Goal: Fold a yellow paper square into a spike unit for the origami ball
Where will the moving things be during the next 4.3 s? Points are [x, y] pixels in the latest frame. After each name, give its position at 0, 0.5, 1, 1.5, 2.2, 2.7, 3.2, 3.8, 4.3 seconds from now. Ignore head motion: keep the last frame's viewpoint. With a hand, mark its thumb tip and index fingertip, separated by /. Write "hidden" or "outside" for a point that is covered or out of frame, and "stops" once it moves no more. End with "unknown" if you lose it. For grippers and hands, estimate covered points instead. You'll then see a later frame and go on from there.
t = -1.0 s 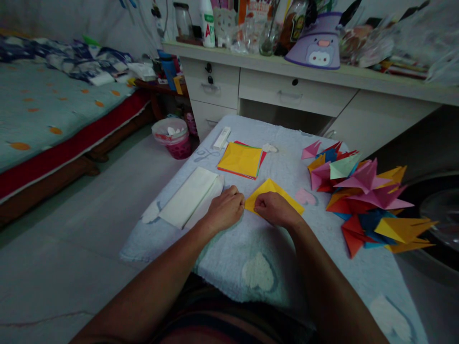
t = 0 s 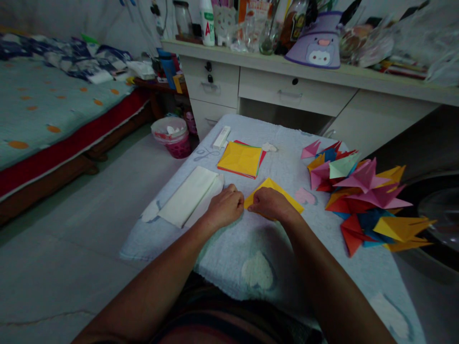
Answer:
left hand: [240, 204]/[242, 206] [233, 200]/[240, 200] [244, 205]/[241, 201] [233, 203]/[240, 199] [243, 222]/[253, 208] [252, 229]/[255, 216] stops
right hand: [249, 209]/[256, 207] [249, 209]/[256, 206] [247, 208]/[256, 205] [249, 209]/[256, 207] [251, 206]/[257, 206] [274, 214]/[275, 200] [281, 221]/[281, 219] [282, 216]/[290, 225] [282, 217]/[288, 226]

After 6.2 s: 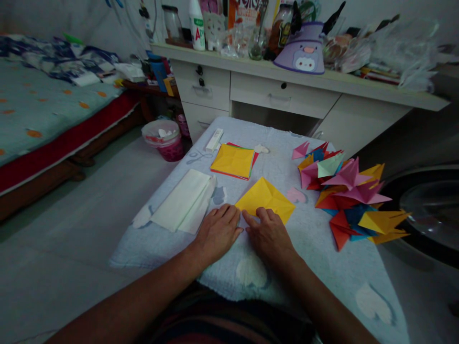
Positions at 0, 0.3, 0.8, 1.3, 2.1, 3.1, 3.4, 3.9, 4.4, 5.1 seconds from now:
left hand: [241, 230]/[240, 217] [240, 228]/[239, 218] [239, 228]/[237, 216] [237, 226]/[236, 215] [237, 226]/[237, 216] [263, 227]/[271, 214] [250, 236]/[259, 230] [238, 221]/[241, 217] [236, 208]/[242, 189] [240, 226]/[246, 223]
right hand: [249, 228]/[243, 212] [249, 227]/[244, 213] [267, 233]/[260, 221] [282, 240]/[274, 226] [289, 230]/[287, 234] [278, 227]/[276, 228] [273, 234]/[272, 220] [282, 228]/[275, 224] [267, 236]/[262, 235] [264, 237]/[260, 236]

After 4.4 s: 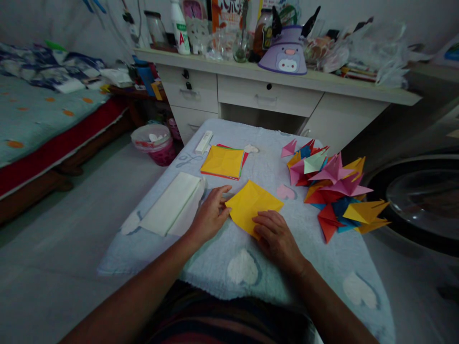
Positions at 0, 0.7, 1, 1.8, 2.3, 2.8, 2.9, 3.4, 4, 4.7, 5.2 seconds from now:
left hand: [227, 208]/[232, 189] [231, 226]/[237, 222] [225, 216]/[236, 211] [231, 220]/[234, 221] [232, 220]/[234, 221] [226, 220]/[229, 217] stops
right hand: [259, 234]/[253, 232] [255, 235]/[251, 233] [261, 233]/[257, 233] [262, 228]/[257, 226] [264, 225]/[257, 221] [263, 217]/[262, 216] [262, 216]/[263, 217] [263, 214]/[266, 215] [267, 214]/[271, 219] [269, 218]/[272, 222] [269, 219]/[271, 223]

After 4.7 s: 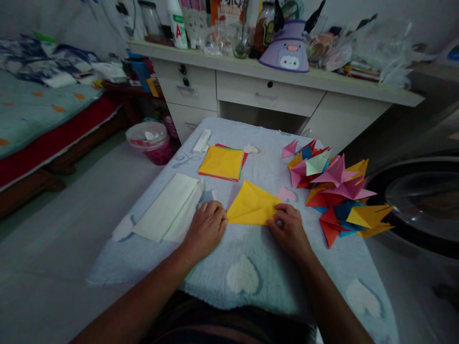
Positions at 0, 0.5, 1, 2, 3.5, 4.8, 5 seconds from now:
left hand: [224, 219]/[225, 222] [225, 222]/[225, 222] [225, 220]/[226, 222] [256, 250]/[263, 231] [258, 253]/[260, 228] [254, 247]/[258, 235] [252, 245]/[255, 228]
right hand: [270, 221]/[272, 225] [270, 223]/[271, 226] [269, 217]/[271, 224] [268, 216]/[272, 224] [261, 222]/[255, 222] [259, 218]/[258, 220] [257, 217]/[259, 215]

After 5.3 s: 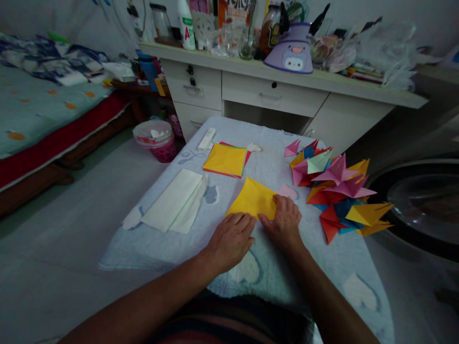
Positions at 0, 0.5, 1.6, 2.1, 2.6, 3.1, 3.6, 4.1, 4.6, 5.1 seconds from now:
partly folded yellow paper square: [253, 200] [256, 200] [256, 200] [255, 200] [258, 200] [256, 198] [266, 195] [258, 204] stops
left hand: [253, 239]/[257, 222] [252, 239]/[256, 221] [251, 240]/[255, 224] [250, 240]/[254, 224] [246, 224]/[248, 215] [261, 219]/[265, 218] [242, 220]/[251, 220] [234, 212]/[242, 210] [233, 212]/[236, 213] [229, 211]/[233, 211]
right hand: [263, 212]/[274, 197] [277, 213]/[294, 192] [281, 215]/[295, 191] [261, 214]/[279, 189] [281, 216]/[293, 190] [282, 224]/[279, 196] [289, 212]/[280, 200] [273, 223]/[262, 217] [263, 230]/[254, 222] [265, 223]/[261, 222]

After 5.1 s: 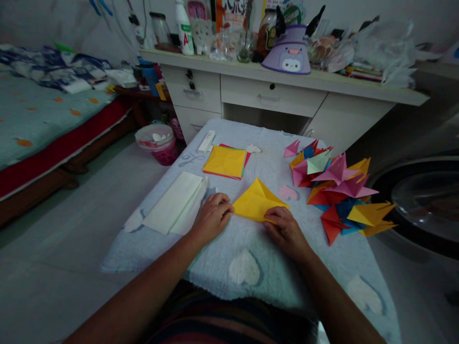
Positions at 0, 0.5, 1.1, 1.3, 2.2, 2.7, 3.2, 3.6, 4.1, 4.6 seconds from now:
left hand: [229, 212]/[233, 213] [229, 211]/[232, 210] [227, 217]/[232, 212] [227, 213]/[232, 211] [230, 214]/[232, 214] [230, 211]/[231, 214] [229, 210]/[231, 214] [249, 227]/[253, 225] [255, 240]/[261, 226] [255, 241]/[261, 226]
right hand: [266, 224]/[261, 224] [267, 220]/[269, 223] [267, 219]/[270, 224] [267, 219]/[269, 223] [264, 226]/[264, 225] [266, 220]/[268, 223] [266, 218]/[270, 222] [265, 219]/[269, 221] [266, 225]/[269, 227] [273, 218]/[276, 226]

